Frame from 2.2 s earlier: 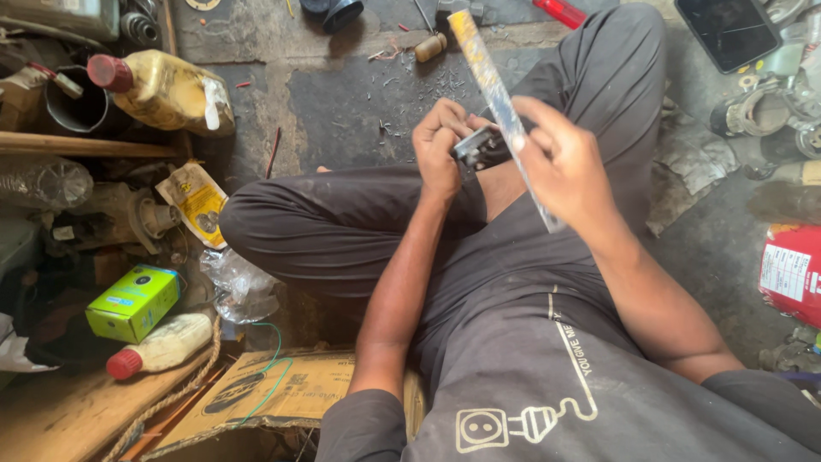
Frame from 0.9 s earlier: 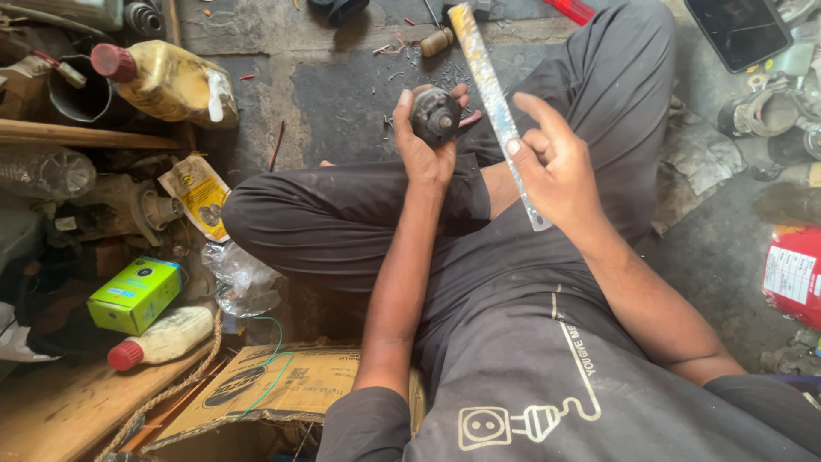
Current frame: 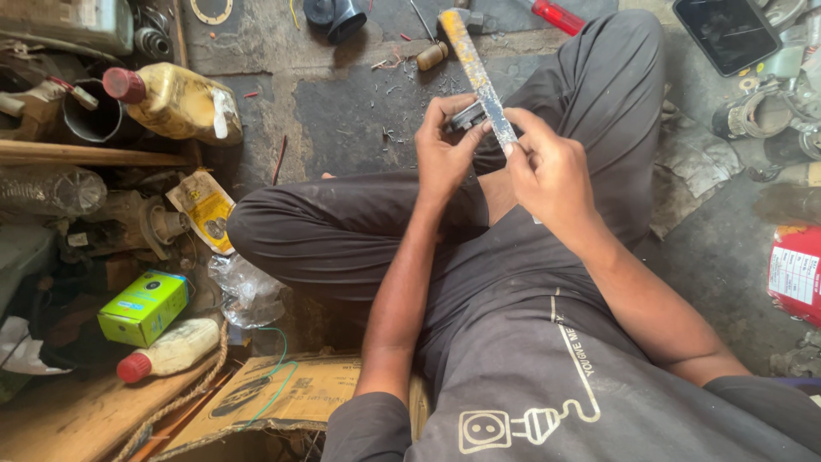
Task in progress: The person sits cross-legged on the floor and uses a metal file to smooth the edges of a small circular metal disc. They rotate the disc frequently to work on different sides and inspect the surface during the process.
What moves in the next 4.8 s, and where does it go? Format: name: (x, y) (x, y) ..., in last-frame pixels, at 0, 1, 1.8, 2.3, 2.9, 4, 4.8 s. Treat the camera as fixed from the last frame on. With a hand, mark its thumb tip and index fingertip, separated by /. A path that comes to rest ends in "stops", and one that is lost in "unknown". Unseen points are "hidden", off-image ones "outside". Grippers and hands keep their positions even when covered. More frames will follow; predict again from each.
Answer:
flat metal file blade with yellow end: (491, 113) (486, 102) (537, 73) (537, 68) (529, 75) (491, 89) (540, 76)
round metal disc part: (468, 119) (470, 115) (514, 128) (520, 134) (516, 129) (481, 118) (526, 141)
left hand: (488, 124)/(473, 103) (486, 119)/(473, 99) (526, 141)/(511, 119) (525, 148)/(520, 128) (521, 145)/(512, 126) (489, 125)/(476, 114) (531, 164)/(523, 147)
right hand: (512, 146)/(508, 113) (504, 127)/(501, 102) (542, 85)/(543, 63) (546, 79)/(545, 58) (535, 85)/(534, 67) (506, 109)/(506, 80) (545, 84)/(546, 62)

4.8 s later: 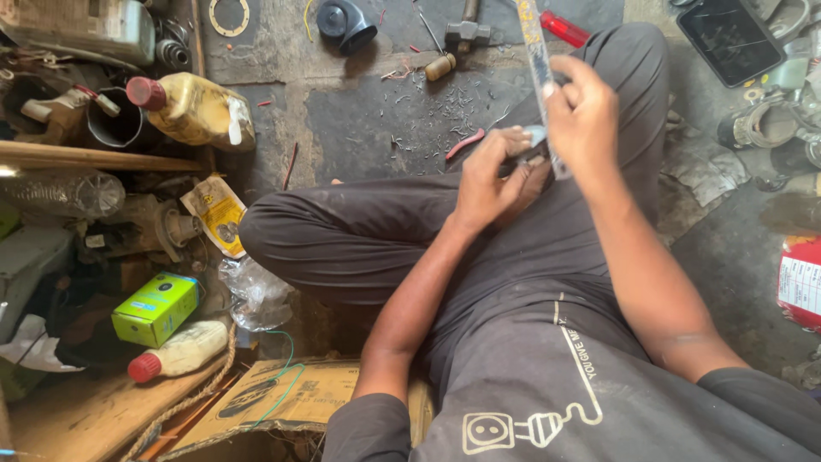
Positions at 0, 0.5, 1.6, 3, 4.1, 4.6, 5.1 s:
flat metal file blade with yellow end: (541, 74) (546, 61) (547, 92) (534, 89) (539, 87) (528, 90) (515, 94)
round metal disc part: (527, 140) (530, 133) (510, 129) (499, 126) (495, 126) (489, 127) (460, 111)
left hand: (532, 162)/(524, 145) (530, 153)/(522, 133) (495, 113)/(494, 115) (492, 113)/(483, 113) (495, 109)/(479, 135) (468, 104)/(481, 111) (463, 95)/(459, 94)
right hand: (546, 82)/(548, 61) (544, 83)/(546, 64) (520, 124)/(519, 116) (502, 125)/(505, 114) (500, 127)/(503, 114) (498, 128)/(502, 120) (499, 108)/(536, 55)

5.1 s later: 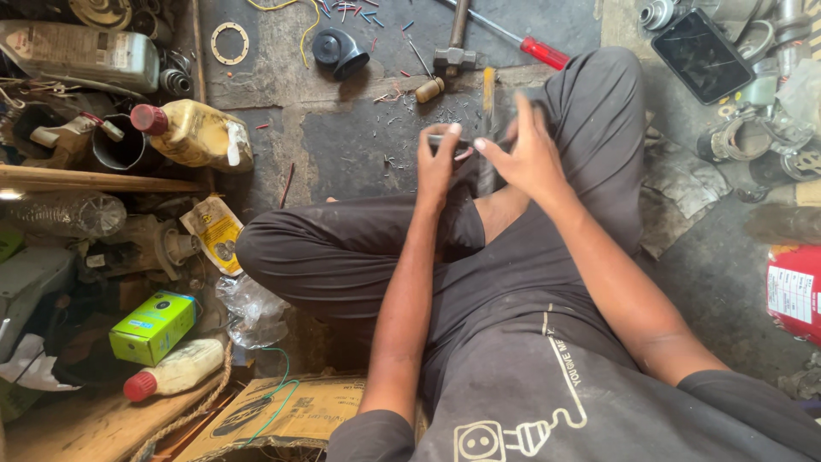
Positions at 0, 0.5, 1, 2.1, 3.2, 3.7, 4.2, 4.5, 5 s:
round metal disc part: (449, 144) (445, 145) (448, 135) (459, 130) (453, 129) (448, 138) (449, 131) (451, 134) (446, 139)
left hand: (452, 129)/(449, 129) (425, 129)/(446, 135) (428, 125)/(445, 115) (431, 123)/(449, 107) (428, 122)/(443, 106) (413, 117)/(445, 113) (436, 130)/(441, 104) (434, 128)/(445, 105) (428, 117)/(442, 115)
right hand: (484, 141)/(516, 94) (446, 149)/(438, 129) (444, 134)/(440, 130) (449, 149)/(458, 111) (444, 152)/(455, 108) (447, 141)/(456, 119) (451, 150)/(448, 106) (452, 154)/(448, 108) (460, 143)/(443, 116)

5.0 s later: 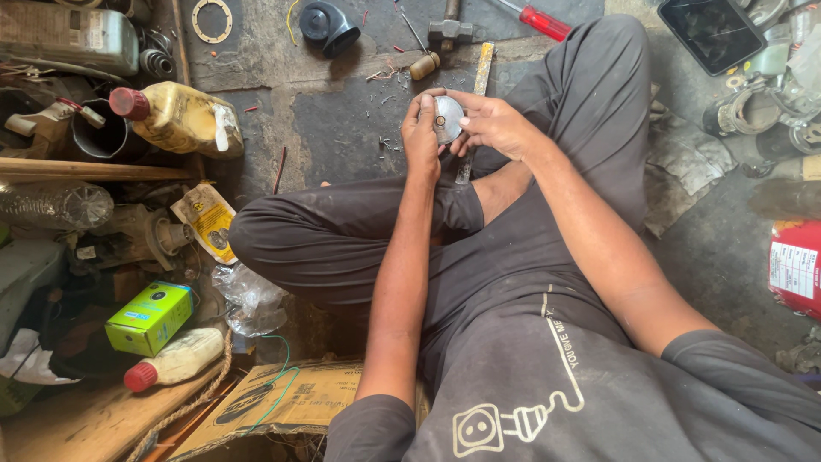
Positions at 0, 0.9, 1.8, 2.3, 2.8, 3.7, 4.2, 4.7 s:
left hand: (426, 96)/(440, 94) (436, 97)/(441, 103) (433, 94)/(442, 107) (450, 99)/(446, 101) (447, 99)/(451, 92) (440, 103)/(446, 97) stops
right hand: (460, 123)/(441, 95) (459, 105)/(456, 108) (458, 113)/(460, 114) (457, 122)/(455, 108) (464, 101)/(464, 96) stops

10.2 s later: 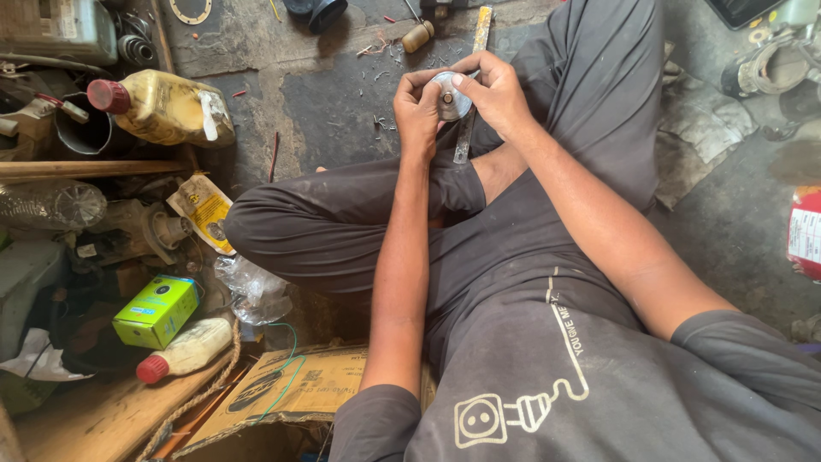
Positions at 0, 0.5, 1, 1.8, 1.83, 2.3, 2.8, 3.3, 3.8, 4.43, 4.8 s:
flat metal file blade with yellow end: (472, 86) (472, 86) (472, 86) (472, 86) (472, 86) (472, 86) (472, 86) (472, 86) (478, 87) (494, 72) (484, 118)
round metal disc part: (450, 96) (449, 96) (451, 96) (453, 96) (453, 96) (459, 89) (455, 90) (449, 89) (438, 81) (422, 87) (432, 94)
left hand: (436, 80)/(436, 75) (437, 78)/(436, 76) (438, 77)/(438, 75) (444, 72)/(443, 73) (444, 73)/(444, 72) (442, 75)/(451, 64) (444, 76)/(449, 63) (443, 79)/(445, 62) (431, 78)/(426, 51) (382, 75)/(408, 60) (382, 80)/(420, 65)
right hand: (456, 79)/(454, 71) (454, 80)/(452, 72) (456, 79)/(454, 71) (458, 80)/(457, 71) (458, 79)/(458, 70) (468, 71)/(467, 62) (465, 77)/(464, 68) (462, 75)/(460, 65) (464, 50)/(502, 17) (483, 69)/(483, 35) (466, 112)/(459, 93)

